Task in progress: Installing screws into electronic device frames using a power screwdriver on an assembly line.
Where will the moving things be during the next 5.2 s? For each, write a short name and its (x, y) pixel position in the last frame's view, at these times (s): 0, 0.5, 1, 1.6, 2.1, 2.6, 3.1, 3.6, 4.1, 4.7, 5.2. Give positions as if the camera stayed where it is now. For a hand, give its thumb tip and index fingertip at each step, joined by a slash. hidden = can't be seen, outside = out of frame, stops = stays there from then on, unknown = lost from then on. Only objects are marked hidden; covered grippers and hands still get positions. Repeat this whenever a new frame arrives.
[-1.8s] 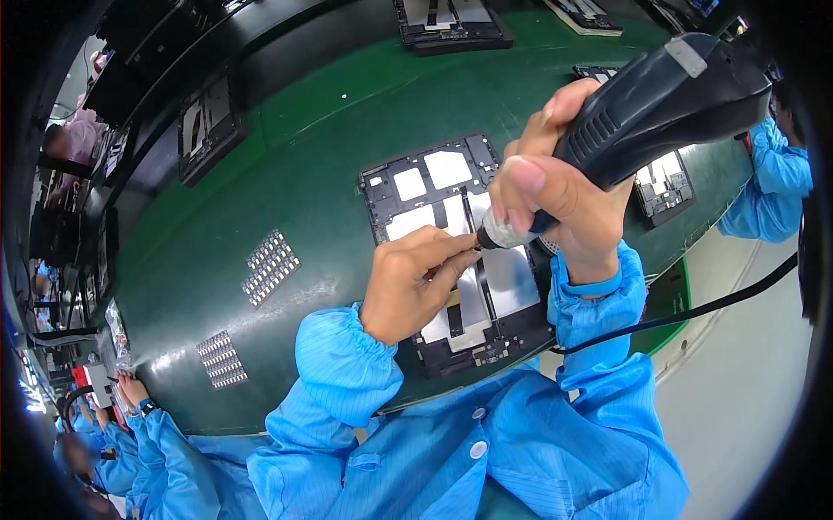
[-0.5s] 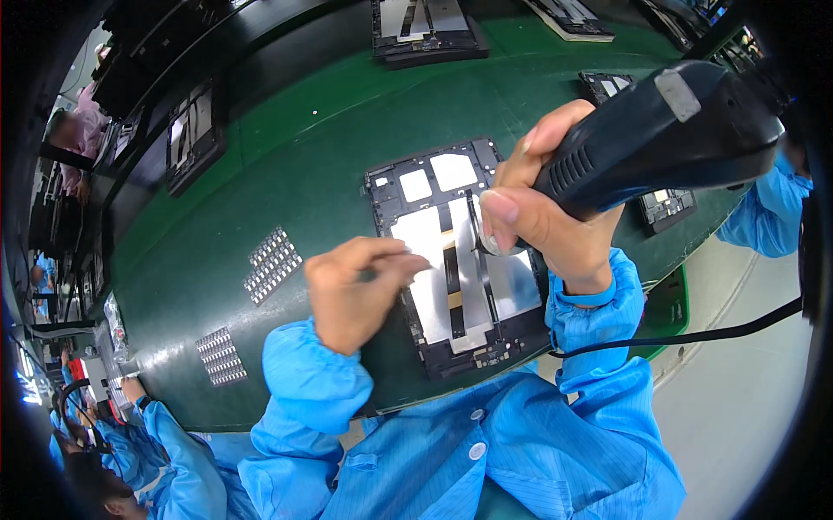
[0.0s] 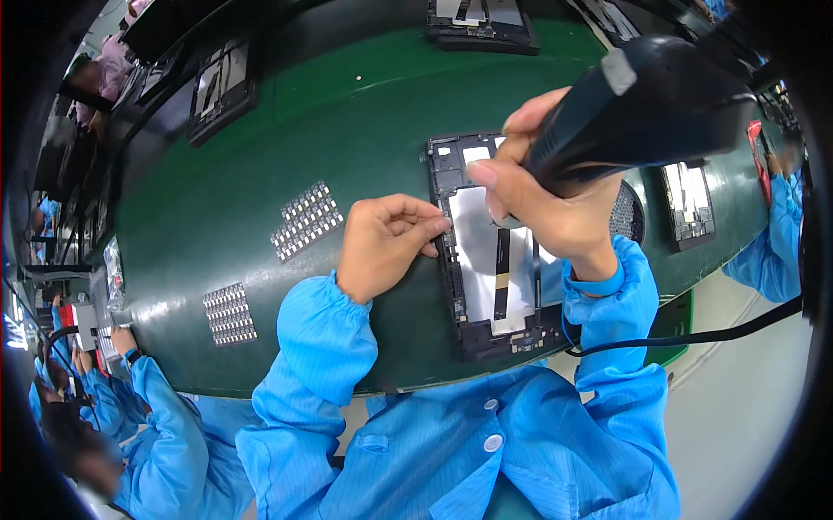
black power screwdriver: (618, 117) (574, 113) (541, 108) (544, 133) (727, 161) (684, 141) (679, 138) (711, 150) (598, 109) (552, 102) (547, 121)
black tablet frame: (497, 244) (497, 244) (497, 244) (497, 244) (497, 244) (497, 244) (497, 244) (497, 244) (497, 244) (497, 244) (512, 252)
notched sheet of small metal clips: (306, 221) (306, 221) (306, 221) (331, 215) (351, 211) (354, 218) (360, 217) (360, 217) (337, 205) (326, 218) (326, 218)
left hand: (440, 220)/(438, 217) (447, 215)/(439, 214) (445, 215)/(438, 217) (368, 211)/(356, 187) (349, 224)/(321, 195) (332, 216)/(326, 204) (418, 261)/(412, 258) (441, 286)/(440, 280) (358, 235)/(353, 229) (461, 329)/(486, 318) (518, 365)/(535, 342)
right hand: (478, 170)/(514, 120) (421, 182)/(448, 127) (409, 174)/(431, 128) (408, 198)/(429, 153) (668, 144)/(691, 128) (621, 134)/(638, 126) (612, 135)/(631, 126) (633, 133)/(654, 120) (475, 162)/(500, 115) (422, 165)/(445, 125) (415, 188)/(444, 148)

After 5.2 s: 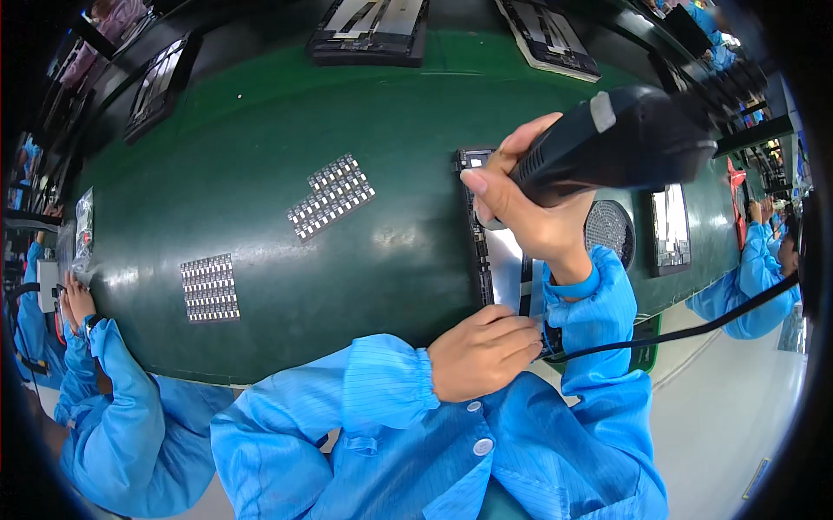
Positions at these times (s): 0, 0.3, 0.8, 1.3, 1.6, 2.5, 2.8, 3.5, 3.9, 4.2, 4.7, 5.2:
black power screwdriver: (601, 146) (602, 151) (663, 318) (705, 290) (623, 223) (609, 196) (666, 189) (705, 199) (697, 184) (696, 180) (710, 193) (710, 182)
black tablet frame: (514, 257) (515, 257) (506, 241) (434, 198) (213, 60) (263, 32) stops
black tablet frame: (371, 27) (371, 27) (371, 27) (371, 27) (371, 27) outside (424, 8) (522, 223) (548, 216) (560, 216) stops
left hand: (517, 364)/(535, 343) (525, 366)/(542, 344) (487, 358)/(503, 323) (341, 293)/(337, 216) (180, 124)/(177, 82) (271, 45)/(287, 17) (272, 22)/outside (492, 330)/(510, 287) (537, 327)/(556, 318) (546, 286)/(561, 274) (507, 227)/(503, 218) (521, 185)/(514, 182)
right hand: (467, 179)/(506, 147) (470, 186)/(508, 149) (623, 375)/(612, 351) (632, 361)/(646, 312) (546, 278)/(552, 210) (622, 221)/(577, 188) (676, 216)/(633, 198) (719, 220)/(675, 169) (709, 197)/(665, 161) (707, 194)/(663, 160) (723, 213)/(683, 162) (736, 226)/(672, 142)

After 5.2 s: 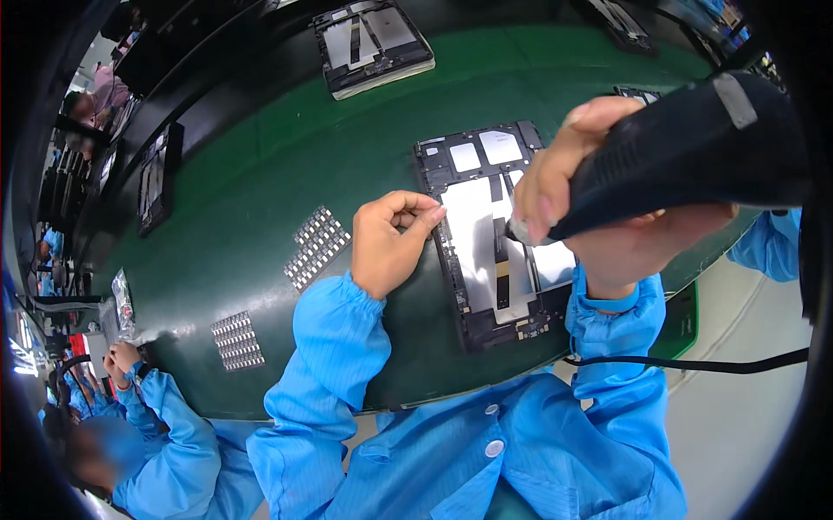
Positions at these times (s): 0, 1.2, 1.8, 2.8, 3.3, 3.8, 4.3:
black power screwdriver: (670, 153) (488, 104) (699, 146) (681, 127) (682, 128) (690, 116) (510, 70)
left hand: (440, 212)/(435, 208) (442, 210)/(434, 212) (326, 234)/(300, 209) (306, 238)/(301, 226) (427, 300)/(432, 289) (416, 292)/(428, 274) (361, 273)/(363, 259)
right hand: (744, 229)/(564, 102) (532, 149)/(409, 134) (710, 198)/(628, 74) (609, 128)/(628, 121) (608, 127)/(628, 123) (565, 129)/(594, 86) (384, 161)/(404, 114)

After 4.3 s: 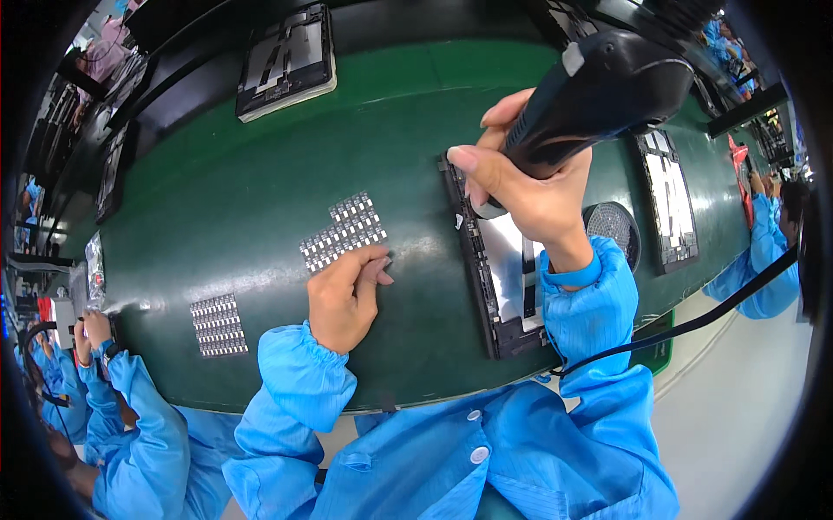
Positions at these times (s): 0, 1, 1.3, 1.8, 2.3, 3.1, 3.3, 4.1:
black power screwdriver: (586, 107) (575, 118) (608, 127) (629, 186) (584, 176) (710, 171) (696, 173) (701, 173)
black tablet frame: (514, 253) (514, 253) (519, 248) (406, 36) (300, 61) stops
tablet frame with cream edge: (286, 62) (286, 62) (286, 62) (286, 62) (250, 73) (481, 178) (502, 224) (521, 241)
left hand: (375, 268)/(381, 254) (407, 299)/(422, 284) (518, 365)/(531, 336) (393, 101)/(395, 77) (210, 137)/(222, 98) (391, 211)/(404, 169) (446, 315)/(464, 277) (493, 275)/(514, 247)
right hand: (454, 156)/(484, 118) (449, 173)/(478, 140) (483, 156)/(509, 116) (546, 201)/(573, 158) (535, 188)/(545, 162) (650, 158)/(660, 147) (639, 170)/(655, 156) (640, 162)/(654, 159)

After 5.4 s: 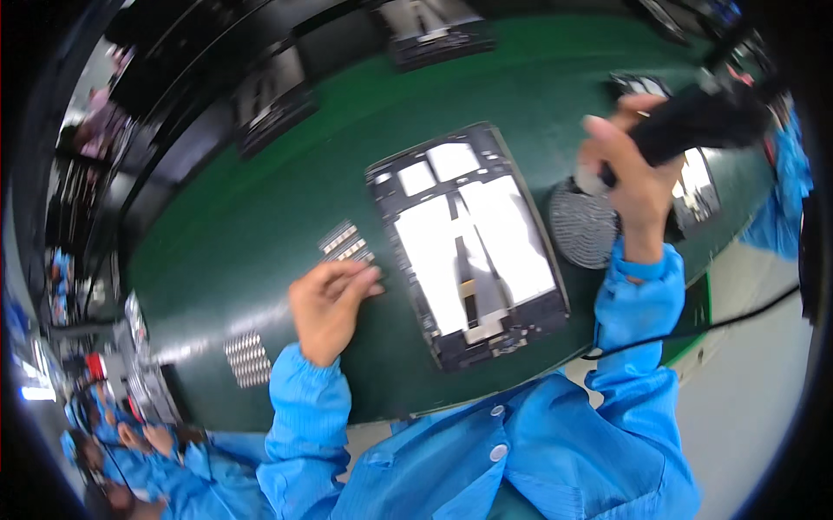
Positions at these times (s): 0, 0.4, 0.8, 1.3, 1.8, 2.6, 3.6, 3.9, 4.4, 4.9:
black power screwdriver: (677, 127) (627, 126) (452, 110) (416, 113) (410, 143) (698, 125) (663, 109) (647, 105) (428, 87) (405, 98)
notched sheet of small metal clips: (345, 250) (345, 250) (345, 250) (345, 250) (345, 250) (344, 273) (337, 263) (326, 260) stops
left hand: (368, 274)/(364, 266) (401, 244)/(397, 239) (400, 239)/(399, 236) (401, 236)/(397, 234) (399, 238)/(397, 237) (339, 271)/(323, 254) (356, 279)/(351, 277) (405, 294)/(406, 283) (354, 286)/(348, 279) (384, 304)/(396, 293)
right hand: (591, 124)/(617, 102) (467, 177)/(506, 108) (335, 222)/(345, 159) (327, 218)/(334, 167) (326, 238)/(330, 198) (608, 132)/(632, 101) (566, 122)/(592, 106) (498, 147)/(535, 89) (343, 196)/(349, 151) (331, 196)/(340, 150)

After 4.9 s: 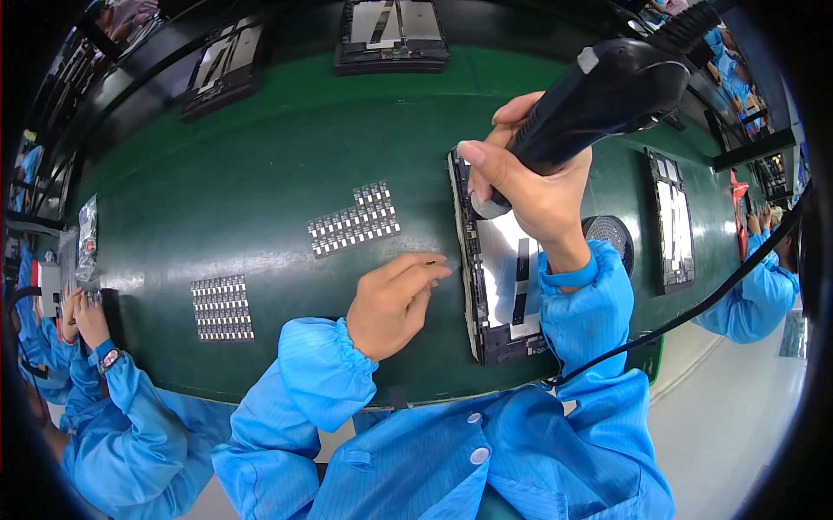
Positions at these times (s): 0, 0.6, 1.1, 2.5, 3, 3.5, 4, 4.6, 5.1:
black power screwdriver: (586, 110) (583, 129) (681, 226) (729, 227) (697, 203) (688, 194) (709, 211) (646, 152) (637, 129)
tablet frame with cream edge: (512, 253) (512, 253) (520, 140) (424, 37) stops
black tablet frame: (392, 34) (392, 34) (392, 34) (516, 199) (505, 236) (548, 233) stops
left hand: (422, 280)/(443, 272) (482, 335)/(491, 311) (500, 221)/(511, 183) (424, 266)/(468, 225) (454, 235)/(454, 163) (517, 203)/(512, 175) (494, 241)/(488, 224) (510, 201)/(503, 200) (506, 202)/(499, 200)
right hand: (465, 150)/(494, 115) (448, 173)/(480, 141) (595, 230)/(632, 200) (681, 205)/(691, 205) (649, 193)/(666, 185) (649, 186)/(659, 184) (668, 192)/(681, 187) (571, 172)/(584, 160) (551, 151)/(573, 129)

